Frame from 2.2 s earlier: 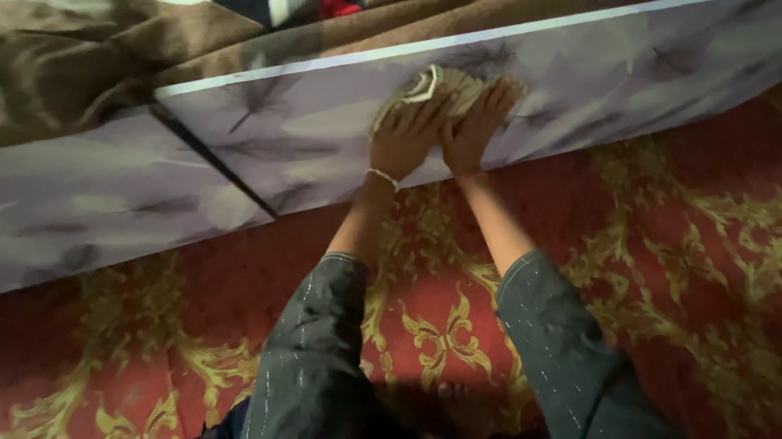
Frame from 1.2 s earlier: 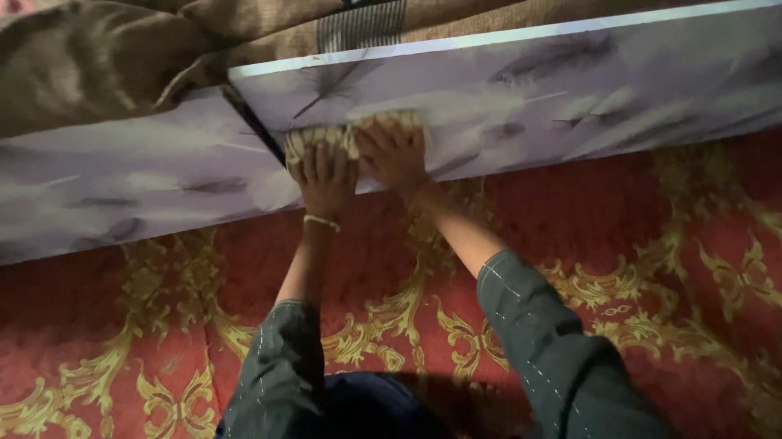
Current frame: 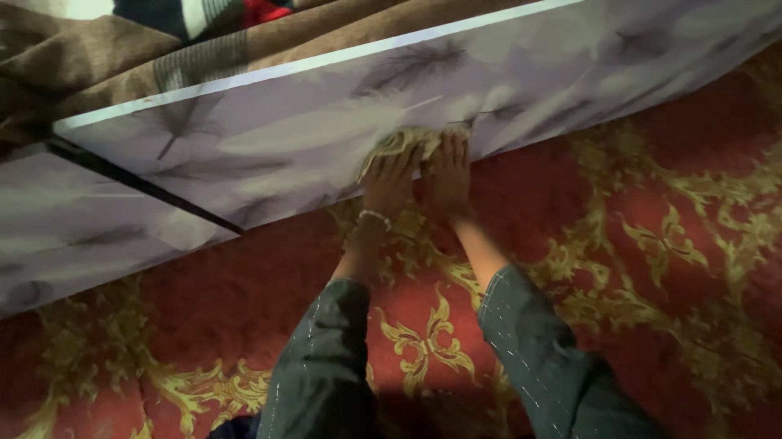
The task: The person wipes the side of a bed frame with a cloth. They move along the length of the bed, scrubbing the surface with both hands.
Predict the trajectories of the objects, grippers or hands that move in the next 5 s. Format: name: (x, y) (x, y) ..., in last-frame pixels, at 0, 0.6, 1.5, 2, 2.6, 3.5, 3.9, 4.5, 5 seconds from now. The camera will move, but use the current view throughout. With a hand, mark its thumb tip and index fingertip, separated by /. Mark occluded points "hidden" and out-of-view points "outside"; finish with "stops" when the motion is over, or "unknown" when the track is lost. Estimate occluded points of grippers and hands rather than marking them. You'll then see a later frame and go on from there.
cream striped cloth: (415, 149) (406, 88) (166, 105) (252, 81) (457, 36) (143, 98) (204, 87) (460, 35) (374, 51)
left hand: (408, 178)/(417, 148) (401, 116)/(406, 87) (184, 135)/(140, 110) (272, 109)/(226, 82) (458, 69)/(444, 31) (144, 107)/(78, 83) (203, 90)/(157, 72) (451, 61)/(447, 22) (372, 74)/(354, 41)
right hand: (424, 173)/(434, 152) (412, 105)/(445, 72) (174, 123)/(153, 84) (274, 99)/(268, 56) (470, 54)/(495, 9) (154, 115)/(150, 71) (223, 102)/(219, 63) (472, 40)/(496, 4) (385, 62)/(402, 22)

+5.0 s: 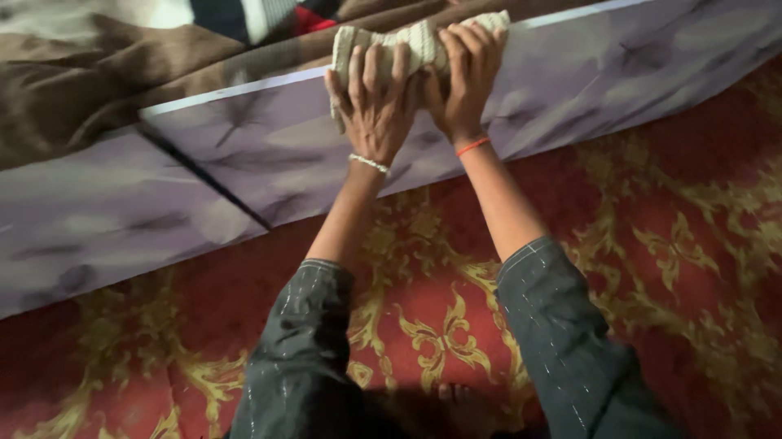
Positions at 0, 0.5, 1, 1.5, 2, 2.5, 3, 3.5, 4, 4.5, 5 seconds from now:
cream striped cloth: (418, 55) (240, 86) (294, 86) (471, 55) (455, 62) (242, 96) (255, 101) (440, 84) (460, 93) (303, 107) (283, 125)
left hand: (414, 75)/(402, 45) (252, 102)/(214, 78) (304, 91)/(275, 68) (476, 68)/(476, 36) (453, 81)/(456, 45) (247, 111)/(232, 84) (287, 122)/(250, 98) (439, 115)/(437, 74) (444, 113)/(453, 87) (304, 141)/(281, 114) (297, 146)/(263, 128)
right hand: (427, 64)/(444, 30) (254, 96)/(258, 61) (315, 90)/(317, 58) (498, 43)/(505, 18) (478, 45)/(481, 35) (249, 83)/(255, 65) (269, 99)/(263, 62) (461, 82)/(481, 42) (478, 95)/(515, 66) (316, 112)/(332, 71) (294, 139)/(293, 106)

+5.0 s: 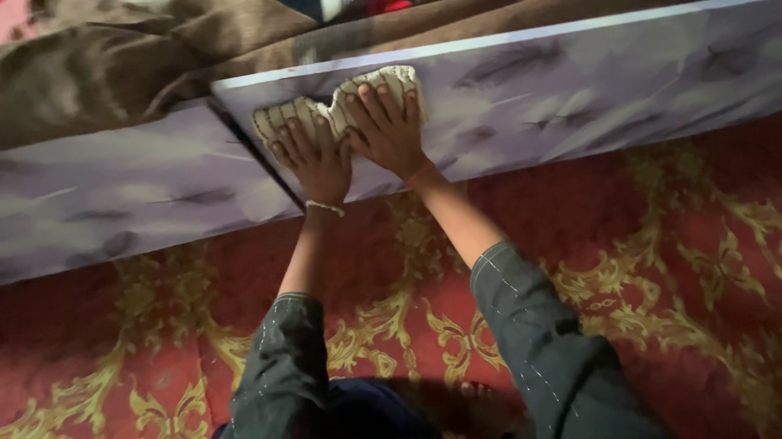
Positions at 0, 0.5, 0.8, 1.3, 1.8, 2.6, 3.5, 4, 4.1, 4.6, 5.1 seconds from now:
cream striped cloth: (338, 115) (482, 100) (504, 108) (420, 114) (323, 133) (465, 113) (374, 107) (359, 100) (320, 105) (298, 92) (306, 78)
left hand: (348, 137)/(319, 117) (474, 120)/(467, 97) (494, 126)/(499, 104) (391, 150)/(387, 125) (321, 161)/(299, 142) (449, 147)/(454, 119) (363, 144)/(365, 114) (336, 133)/(325, 104) (312, 129)/(289, 102) (304, 118)/(264, 91) (312, 98)/(288, 60)
right hand: (349, 130)/(352, 97) (476, 111)/(507, 80) (498, 121)/(535, 95) (418, 133)/(444, 98) (330, 148)/(318, 122) (464, 139)/(476, 108) (365, 131)/(388, 93) (363, 127)/(379, 89) (323, 128)/(332, 88) (309, 116)/(296, 76) (355, 89)/(321, 56)

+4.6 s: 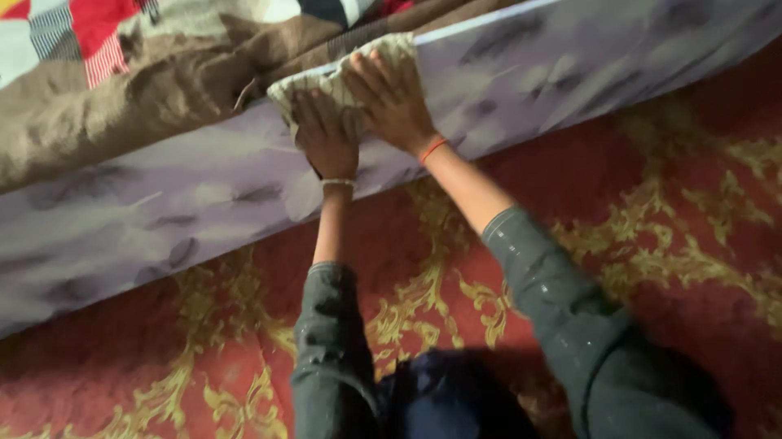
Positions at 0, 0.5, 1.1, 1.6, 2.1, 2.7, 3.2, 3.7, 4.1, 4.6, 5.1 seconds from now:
cream striped cloth: (345, 85) (353, 71) (513, 16) (536, 12) (399, 59) (363, 93) (515, 46) (519, 53) (429, 77) (352, 118) (432, 95)
left hand: (348, 109)/(315, 90) (356, 89)/(338, 57) (503, 31)/outside (523, 39)/(527, 1) (398, 82)/(376, 56) (373, 111)/(350, 92) (520, 66)/(509, 40) (514, 77)/(515, 49) (424, 97)/(419, 72) (360, 134)/(330, 122) (453, 108)/(424, 100)
right hand: (357, 104)/(346, 70) (392, 75)/(367, 49) (537, 19)/outside (539, 32)/outside (404, 83)/(406, 49) (400, 102)/(387, 77) (540, 64)/(546, 35) (527, 77)/(545, 42) (441, 96)/(447, 64) (377, 130)/(368, 108) (452, 108)/(440, 89)

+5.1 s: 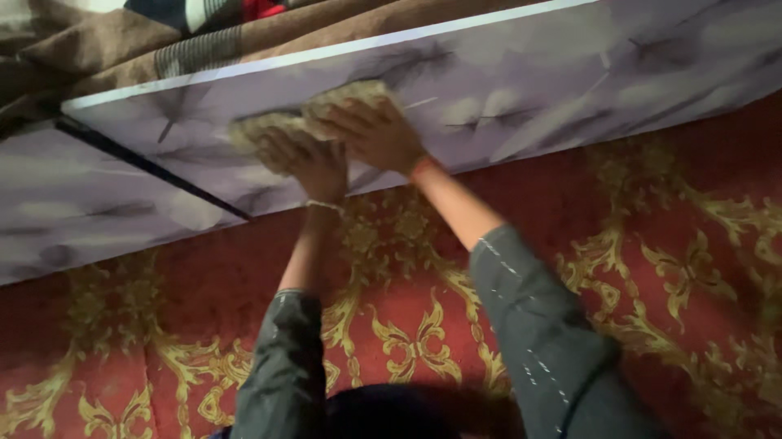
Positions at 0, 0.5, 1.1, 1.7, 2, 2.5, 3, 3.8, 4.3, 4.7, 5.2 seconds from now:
cream striped cloth: (313, 124) (468, 96) (369, 120) (232, 158) (279, 169) (432, 127) (458, 97) (179, 127) (250, 99) (444, 53) (527, 47)
left hand: (341, 141)/(295, 130) (468, 113)/(459, 87) (355, 145)/(344, 121) (246, 175)/(205, 160) (301, 187)/(268, 177) (434, 156)/(418, 135) (438, 124)/(442, 99) (199, 148)/(140, 135) (266, 108)/(212, 97) (444, 62)/(418, 41) (504, 84)/(508, 47)
right hand: (341, 140)/(320, 118) (476, 119)/(482, 93) (380, 145)/(379, 120) (265, 169)/(237, 155) (304, 189)/(273, 170) (449, 146)/(439, 127) (459, 122)/(464, 96) (235, 140)/(198, 123) (308, 121)/(282, 95) (479, 78)/(474, 47) (546, 72)/(551, 35)

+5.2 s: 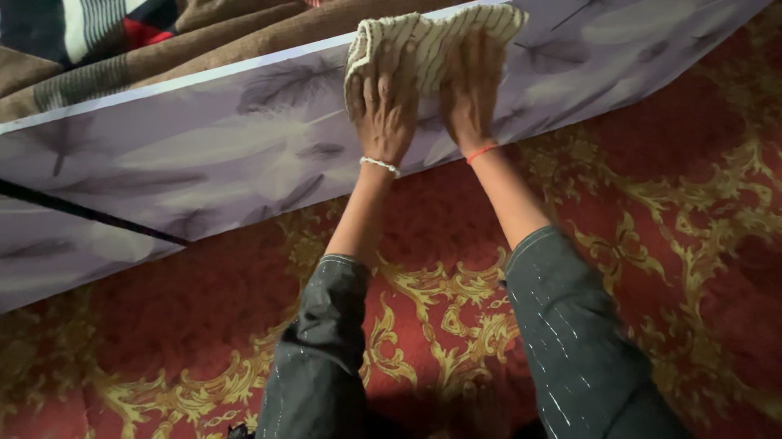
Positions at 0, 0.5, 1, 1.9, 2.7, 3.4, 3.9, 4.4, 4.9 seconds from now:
cream striped cloth: (430, 51) (262, 94) (205, 126) (456, 52) (273, 84) (248, 97) (446, 76) (446, 83) (274, 112)
left hand: (413, 88)/(407, 52) (262, 120)/(228, 95) (226, 141)/(169, 128) (435, 100)/(444, 60) (263, 130)/(245, 103) (266, 118)/(235, 98) (433, 118)/(438, 81) (421, 123)/(430, 94) (275, 159)/(256, 132)
right hand: (454, 75)/(452, 40) (293, 126)/(268, 87) (230, 142)/(201, 119) (475, 71)/(474, 42) (290, 108)/(277, 75) (271, 119)/(253, 90) (444, 102)/(454, 71) (437, 114)/(454, 81) (284, 140)/(264, 116)

